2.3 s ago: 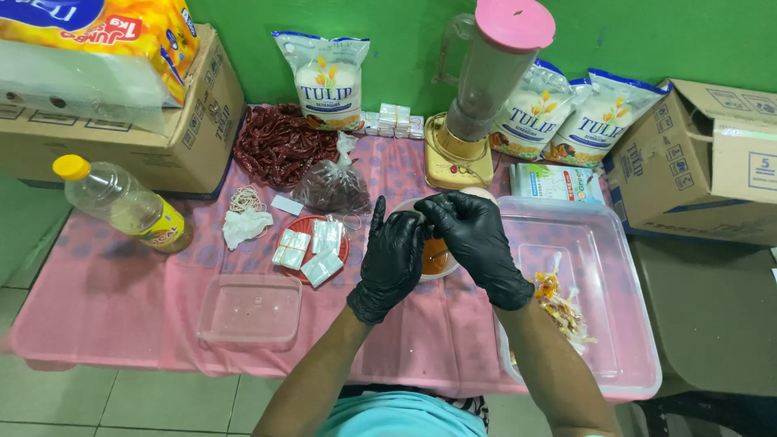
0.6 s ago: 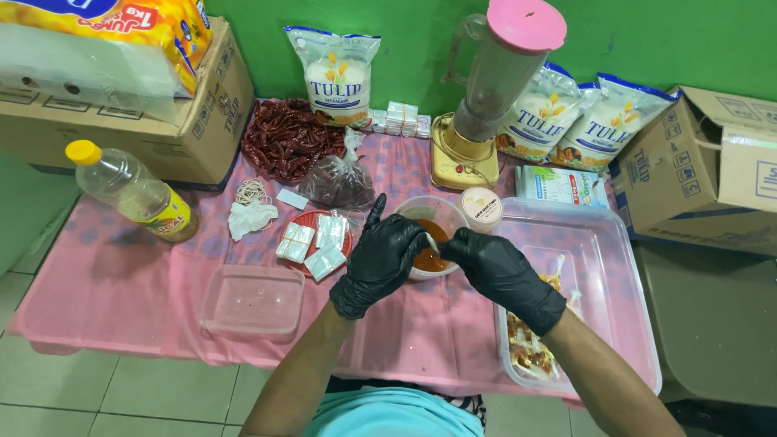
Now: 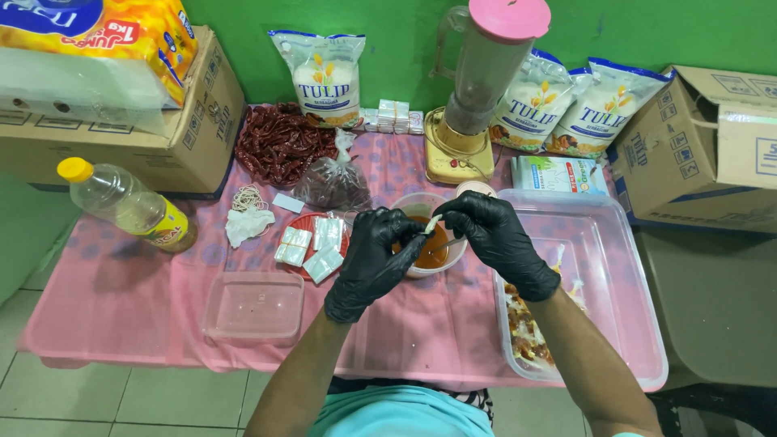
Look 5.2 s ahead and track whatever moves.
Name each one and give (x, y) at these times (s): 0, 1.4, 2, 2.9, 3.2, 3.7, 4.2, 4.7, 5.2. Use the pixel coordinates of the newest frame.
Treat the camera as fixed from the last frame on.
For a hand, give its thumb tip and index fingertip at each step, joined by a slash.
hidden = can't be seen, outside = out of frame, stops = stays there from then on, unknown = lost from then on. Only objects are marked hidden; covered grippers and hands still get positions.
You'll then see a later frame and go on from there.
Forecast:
small plastic packet of orange sauce: (429, 228) hidden (417, 238) (423, 261) (426, 269) (422, 258) (425, 263) (422, 265) (421, 256)
left hand: (428, 237)/(426, 235) (414, 212)/(409, 210) (424, 246)/(418, 235) (425, 260)/(422, 253) (430, 266)/(425, 258) (420, 248)/(420, 243) (424, 254)/(420, 249) (421, 256)/(420, 251) (420, 249)/(421, 243)
right hand: (444, 211)/(438, 215) (406, 230)/(407, 228) (422, 232)/(422, 238) (422, 253)/(422, 245) (418, 259)/(422, 257) (431, 249)/(429, 247) (432, 250)/(428, 242) (430, 252)/(427, 249) (426, 243)/(424, 243)

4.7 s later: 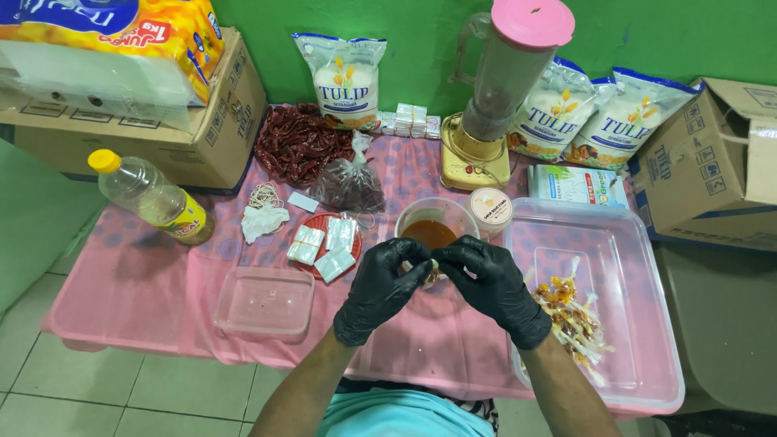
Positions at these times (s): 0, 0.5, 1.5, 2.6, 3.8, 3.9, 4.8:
small plastic packet of orange sauce: (431, 271) (431, 262) (433, 270) (415, 266) (418, 269) (421, 267) (418, 256)
right hand: (440, 258)/(437, 255) (437, 249)/(435, 248) (436, 253)/(438, 256) (446, 254)/(442, 252) (445, 253)/(441, 253) (447, 250)/(442, 251) (445, 252)/(443, 232)

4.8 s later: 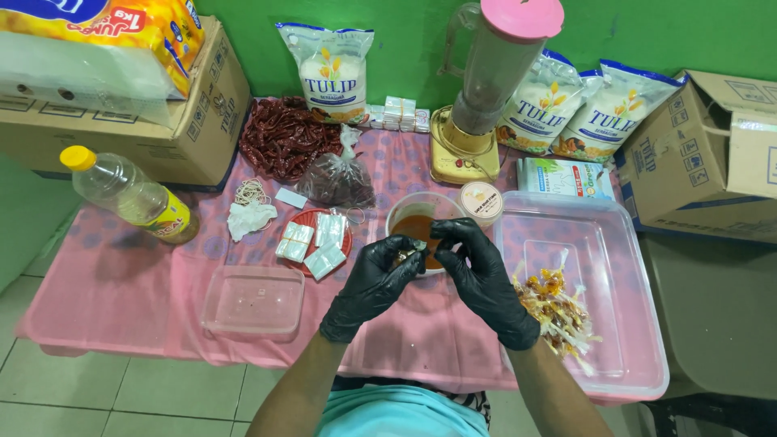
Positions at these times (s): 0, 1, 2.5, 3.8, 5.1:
small plastic packet of orange sauce: (409, 251) (410, 263) (424, 262) (420, 247) (422, 250)
left hand: (426, 252)/(427, 248) (429, 260)/(426, 253) (431, 265)/(426, 257) (426, 248)/(420, 232) (430, 246)/(430, 238)
right hand: (437, 248)/(434, 228) (438, 243)/(434, 250) (450, 241)/(448, 246) (437, 243)/(435, 211) (442, 226)/(436, 228)

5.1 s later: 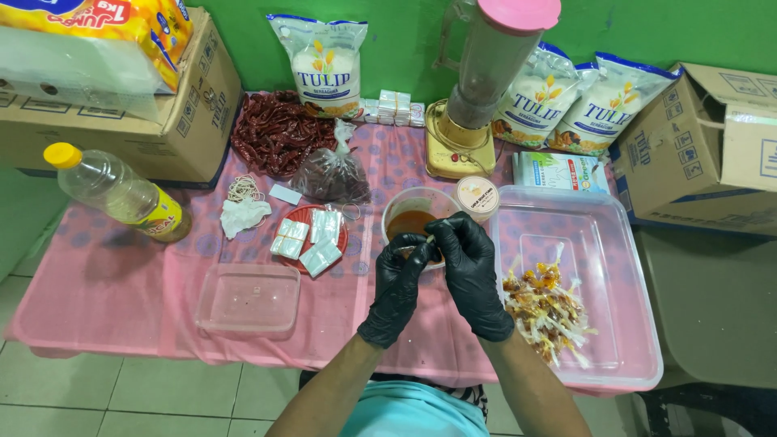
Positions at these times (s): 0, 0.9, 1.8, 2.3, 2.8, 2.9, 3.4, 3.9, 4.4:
small plastic packet of orange sauce: (419, 246) (427, 243) (418, 238) (418, 238) (416, 228) (419, 229) (417, 230) (424, 242) (423, 239)
left hand: (427, 242)/(427, 234) (423, 244)/(416, 236) (432, 243)/(425, 230) (430, 244)/(422, 225) (415, 226)/(409, 214) (418, 228)/(411, 212) (431, 237)/(422, 224) (412, 228)/(428, 243) (426, 239)/(414, 218)
right hand: (439, 222)/(434, 223) (441, 216)/(437, 217) (429, 216)/(426, 220) (432, 210)/(426, 213) (419, 230)/(422, 212) (429, 227)/(428, 219) (423, 224)/(425, 215) (432, 234)/(433, 228) (437, 224)/(432, 216)

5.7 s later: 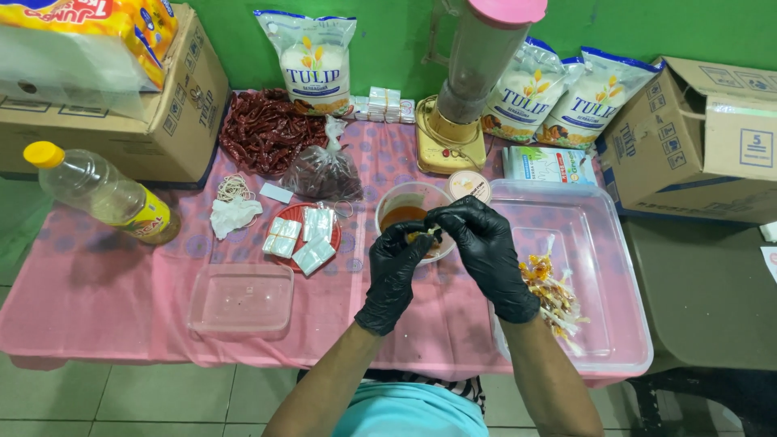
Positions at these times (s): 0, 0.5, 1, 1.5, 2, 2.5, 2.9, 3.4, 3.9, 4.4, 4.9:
small plastic packet of orange sauce: (425, 235) (509, 243) hidden hidden hidden hidden hidden hidden hidden hidden hidden
small clear plastic bag: hidden hidden hidden hidden hidden hidden hidden (327, 233) (386, 247) (403, 245) (432, 222)
left hand: (431, 237)/(422, 223) (390, 245)/(385, 225) (309, 244)/(306, 233) (319, 255)/(306, 247) (308, 241)/(312, 245) (327, 253)/(309, 250) (317, 236)/(315, 243) (323, 217)/(319, 220) (380, 233)/(377, 225) (353, 230)/(379, 210) (358, 228)/(362, 231)
right hand: (440, 213)/(433, 213) (521, 226)/(514, 225) (529, 293)/(535, 279) (470, 291)/(467, 280) (434, 306)/(428, 299) (426, 308)/(423, 306) (403, 310)/(396, 305) (346, 274)/(367, 229) (387, 238)/(392, 237) (421, 234)/(422, 240) (463, 214)/(453, 217)

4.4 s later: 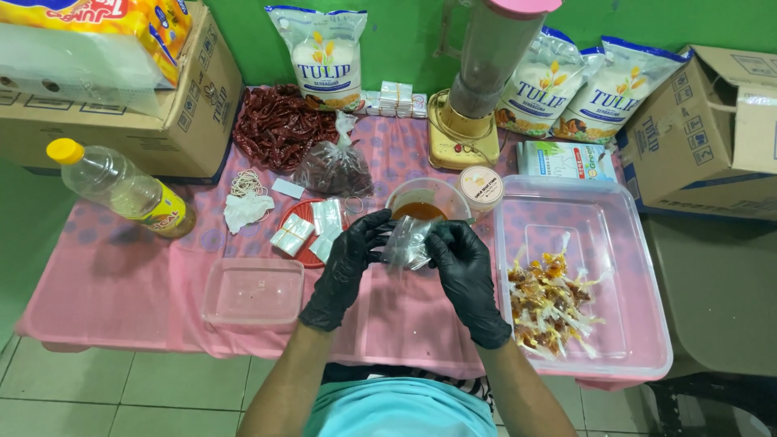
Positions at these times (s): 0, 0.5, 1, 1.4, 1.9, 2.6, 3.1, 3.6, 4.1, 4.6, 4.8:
small clear plastic bag: (410, 243) (440, 219) (466, 210) (426, 228) (418, 230) (444, 243) (437, 257) (436, 248) (430, 229) (427, 234) (436, 236)
left hand: (359, 228)/(387, 207) (366, 224)/(371, 228) (371, 248)/(336, 209) (428, 210)/(424, 198) (409, 185)/(407, 183) (439, 213)/(437, 220) (435, 216)/(426, 213) (420, 229)/(408, 224) (426, 224)/(421, 225) (440, 236)/(422, 222) (433, 235)/(429, 235)
right hand: (429, 232)/(430, 237) (472, 212)/(462, 215) (478, 199)/(470, 213) (436, 240)/(432, 249) (428, 260)/(421, 268) (459, 211)/(448, 233) (435, 222)/(436, 220) (443, 233)/(451, 227) (433, 255)/(449, 217) (449, 232)/(444, 221) (443, 231)/(450, 214)

